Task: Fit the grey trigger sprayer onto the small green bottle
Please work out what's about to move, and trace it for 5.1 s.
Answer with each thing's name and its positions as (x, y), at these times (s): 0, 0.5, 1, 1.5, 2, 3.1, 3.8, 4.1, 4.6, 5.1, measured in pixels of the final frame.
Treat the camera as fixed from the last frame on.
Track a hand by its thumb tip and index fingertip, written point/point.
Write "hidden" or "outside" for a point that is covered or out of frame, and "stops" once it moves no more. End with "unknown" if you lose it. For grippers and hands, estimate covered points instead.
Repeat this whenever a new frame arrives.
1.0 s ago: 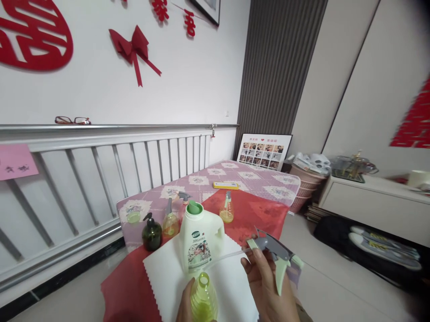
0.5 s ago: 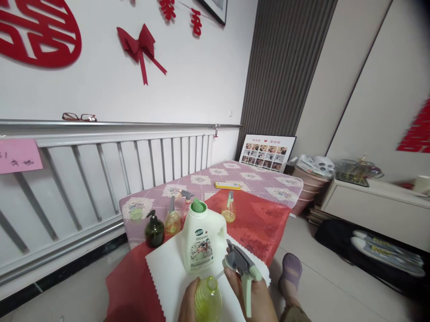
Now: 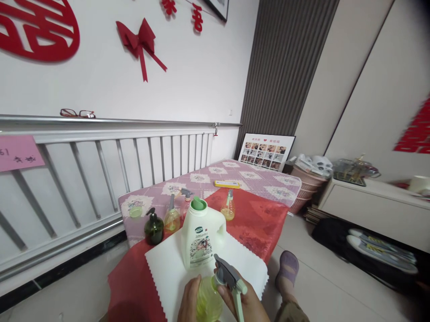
small translucent green bottle: (208, 301) (209, 301) (208, 304) (206, 304) (203, 305) (204, 308) (200, 302) (201, 302) (199, 298) (201, 296)
grey trigger sprayer with green nozzle: (229, 276) (228, 283) (224, 282) (212, 276) (211, 275) (207, 275) (202, 277) (204, 278) (203, 275) (204, 268)
right hand: (215, 286)/(211, 266) (217, 290)/(211, 275) (218, 290)/(213, 283) (208, 284)/(208, 276) (203, 281)/(198, 270) (205, 285)/(202, 279) (201, 290)/(193, 274) (203, 301)/(197, 268) (208, 289)/(206, 262) (207, 284)/(203, 263)

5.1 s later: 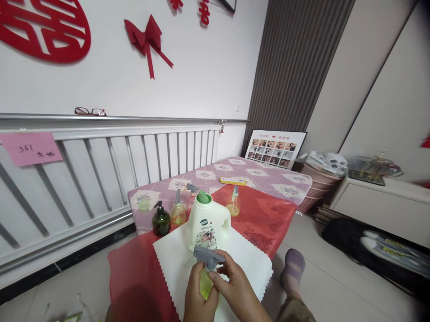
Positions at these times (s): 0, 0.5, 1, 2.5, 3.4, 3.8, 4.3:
small translucent green bottle: (206, 284) (204, 285) (205, 284) (205, 286) (211, 294) stops
grey trigger sprayer with green nozzle: (209, 259) (210, 262) (211, 262) (212, 265) stops
left hand: (209, 278)/(204, 262) (210, 278)/(201, 261) (210, 275)/(202, 260) (206, 272)/(206, 265) (205, 274)/(202, 265) (202, 273)/(202, 264) (205, 267)/(210, 262)
right hand: (212, 273)/(208, 254) (211, 279)/(206, 271) (210, 276)/(206, 270) (209, 279)/(213, 272) (213, 275)/(204, 266) (211, 273)/(204, 267) (215, 278)/(212, 255)

